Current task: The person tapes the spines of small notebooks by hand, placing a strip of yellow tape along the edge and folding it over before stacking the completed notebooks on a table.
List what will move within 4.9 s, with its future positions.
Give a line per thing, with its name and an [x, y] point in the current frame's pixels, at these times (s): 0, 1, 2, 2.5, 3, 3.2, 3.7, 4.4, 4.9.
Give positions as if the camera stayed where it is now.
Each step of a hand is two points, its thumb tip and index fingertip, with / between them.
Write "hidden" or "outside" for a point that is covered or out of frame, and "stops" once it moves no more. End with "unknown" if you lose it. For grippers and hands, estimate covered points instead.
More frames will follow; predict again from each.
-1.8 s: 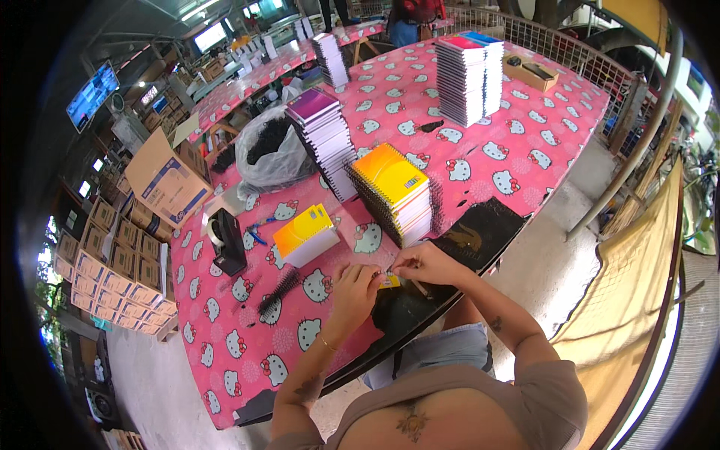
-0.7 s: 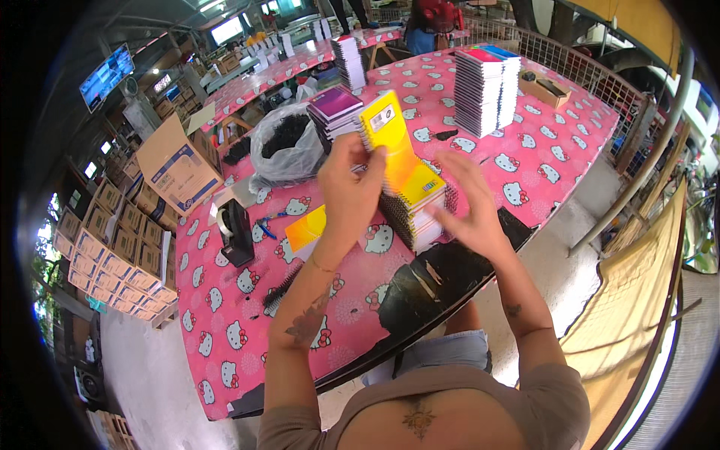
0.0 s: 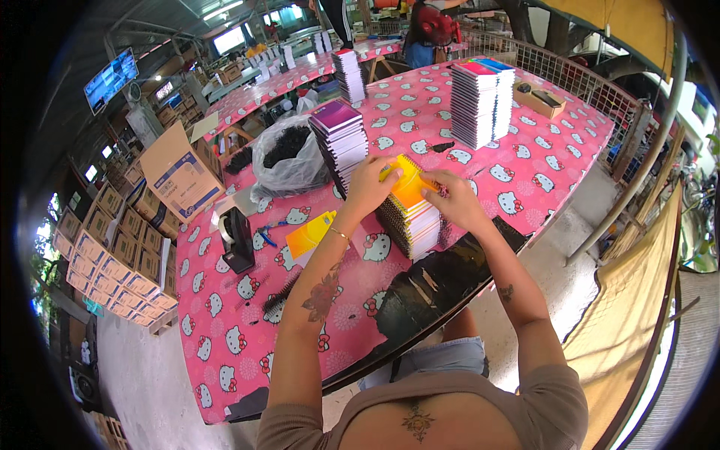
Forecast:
yellow-orange notebook: [311, 234] [311, 234] [311, 234] [311, 234] [313, 232] [315, 230] [384, 291] [377, 289] [375, 293]
left hand: [397, 171]/[394, 160] [359, 197]/[358, 186] [270, 243]/[258, 213] unknown
right hand: [426, 192]/[426, 174] [516, 137]/[510, 91] unknown

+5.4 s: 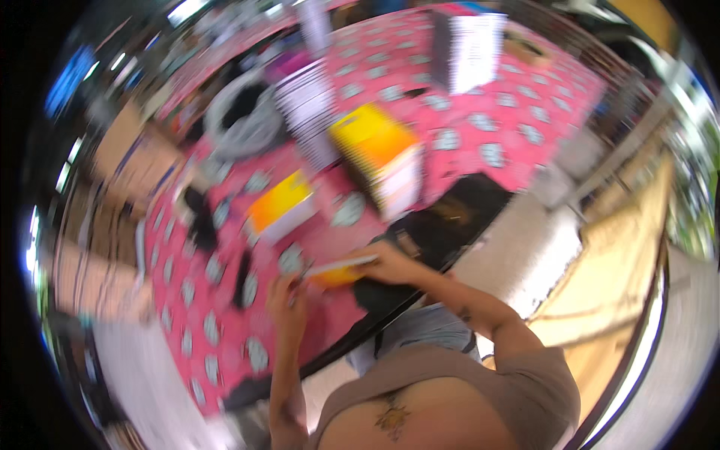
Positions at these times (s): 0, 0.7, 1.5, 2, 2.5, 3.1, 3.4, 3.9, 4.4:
yellow-orange notebook: [339, 271] [326, 271] [336, 281] [335, 283] [333, 279] [342, 276] [347, 268] [359, 267] [340, 271]
left hand: [302, 284]/[298, 275] [318, 280]/[290, 257] [313, 289]/[307, 279] [311, 291]/[309, 282] [327, 292]/[301, 267] [346, 290]/[313, 260] [353, 290]/[326, 261] [365, 294]/[340, 268] [376, 293]/[343, 259]
right hand: [354, 272]/[342, 260] [335, 275]/[325, 258] [348, 285]/[332, 271] [349, 285]/[333, 273] [342, 281]/[331, 267] [346, 281]/[336, 270] [346, 279]/[333, 266] [357, 276]/[347, 271] [350, 271]/[347, 271]

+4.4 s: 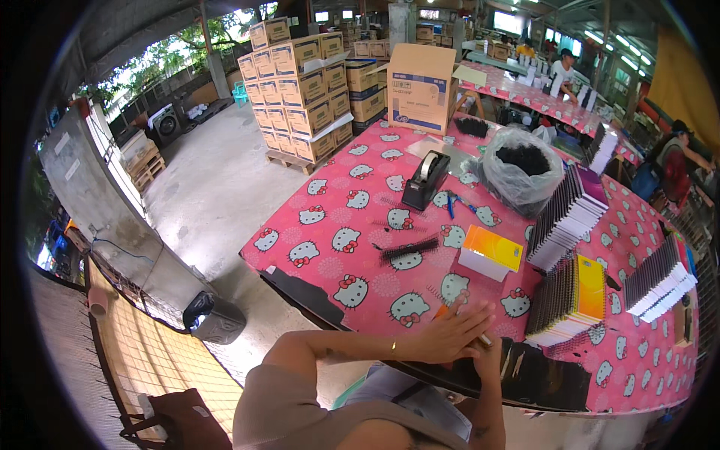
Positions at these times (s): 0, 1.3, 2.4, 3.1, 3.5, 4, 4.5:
yellow-orange notebook: [467, 328] [475, 340] [473, 342] [475, 336] [477, 341] stops
black spiral binding coil: [441, 299] hidden hidden [451, 303] [480, 334] stops
left hand: [468, 366]/[484, 327] [473, 338]/[481, 331] stops
right hand: [469, 336]/[467, 333] [461, 339]/[468, 326] [467, 342]/[470, 336] [469, 340]/[472, 332] [479, 341]/[482, 333] stops

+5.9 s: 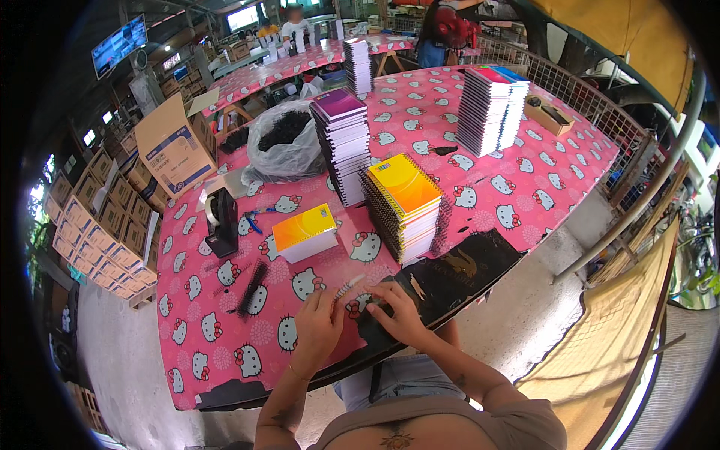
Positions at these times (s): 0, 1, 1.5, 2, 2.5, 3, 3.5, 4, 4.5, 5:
yellow-orange notebook: [347, 292] [361, 305] [372, 209] [399, 182] stops
yellow-orange notebook: [304, 226] [304, 226] [304, 226] [304, 226] [304, 226] [296, 227] [355, 293] [359, 298] stops
black spiral binding coil: [343, 290] [371, 292] [358, 185] [416, 172] [422, 173] [422, 173] [422, 173] hidden hidden hidden
black spiral binding coil: hidden hidden hidden hidden hidden hidden hidden hidden [261, 272] [302, 303]
left hand: [339, 304]/[337, 294] [349, 296]/[351, 272] [350, 219]/[347, 194] [394, 191]/[386, 190] [341, 235]/[336, 223] [304, 247]/[305, 234] [347, 300]/[348, 279] [260, 275]/[253, 268] [274, 281]/[269, 273] [311, 304]/[309, 289]
right hand: [368, 310]/[366, 289] [372, 310]/[367, 291] [440, 219]/[454, 189] [434, 197]/[434, 185] [457, 213]/[459, 196] [392, 293]/[388, 284] [369, 295]/[372, 273] [368, 303]/[366, 291] stops

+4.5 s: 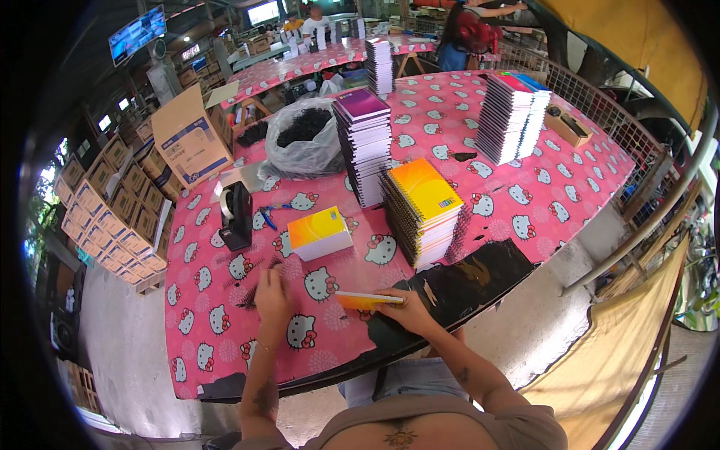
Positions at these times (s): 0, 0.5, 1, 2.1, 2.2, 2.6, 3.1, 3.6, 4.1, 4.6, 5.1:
yellow-orange notebook: [369, 300] [368, 301] [368, 300] [367, 300] [367, 300] [369, 302] [372, 301] [371, 303] [372, 298] [361, 310] [360, 312]
black spiral binding coil: [273, 268] [313, 301] [327, 309] [328, 296] [327, 297] [329, 297] hidden hidden hidden hidden [308, 308]
left hand: [286, 278]/[281, 269] [322, 303]/[321, 288] [333, 310]/[331, 289] [332, 297]/[331, 287] [333, 297]/[331, 287] [337, 299]/[336, 291] [347, 300]/[341, 289] [317, 325]/[299, 310] [320, 333]/[304, 320] [306, 347]/[281, 335] [303, 341]/[279, 330]
right hand: [377, 307]/[373, 295] [378, 308]/[373, 295] [379, 308]/[372, 295] [379, 308]/[373, 298] [379, 309]/[373, 298] [379, 310]/[372, 298] [382, 307]/[377, 298] [390, 297]/[386, 292] [394, 295]/[392, 292] [373, 325]/[368, 312] [373, 323]/[363, 312]

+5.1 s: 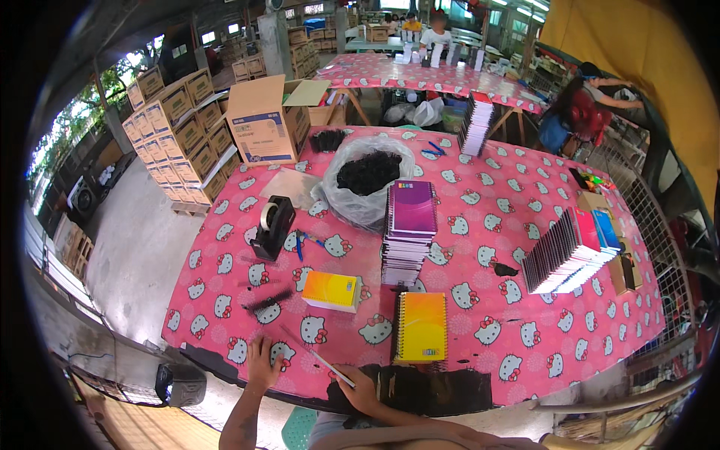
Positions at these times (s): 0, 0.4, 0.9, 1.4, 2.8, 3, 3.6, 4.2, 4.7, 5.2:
yellow-orange notebook: [332, 370] [319, 369] [314, 352] [327, 361] [341, 367] [335, 375] [329, 369] stops
black spiral binding coil: [297, 341] [296, 340] [296, 340] [295, 339] hidden hidden [290, 355] stops
right hand: [340, 378]/[337, 366] [325, 381]/[323, 366] [321, 368]/[317, 357] [334, 374]/[331, 365] [351, 377]/[349, 370] [349, 381]/[343, 368] [339, 380]/[333, 367] stops

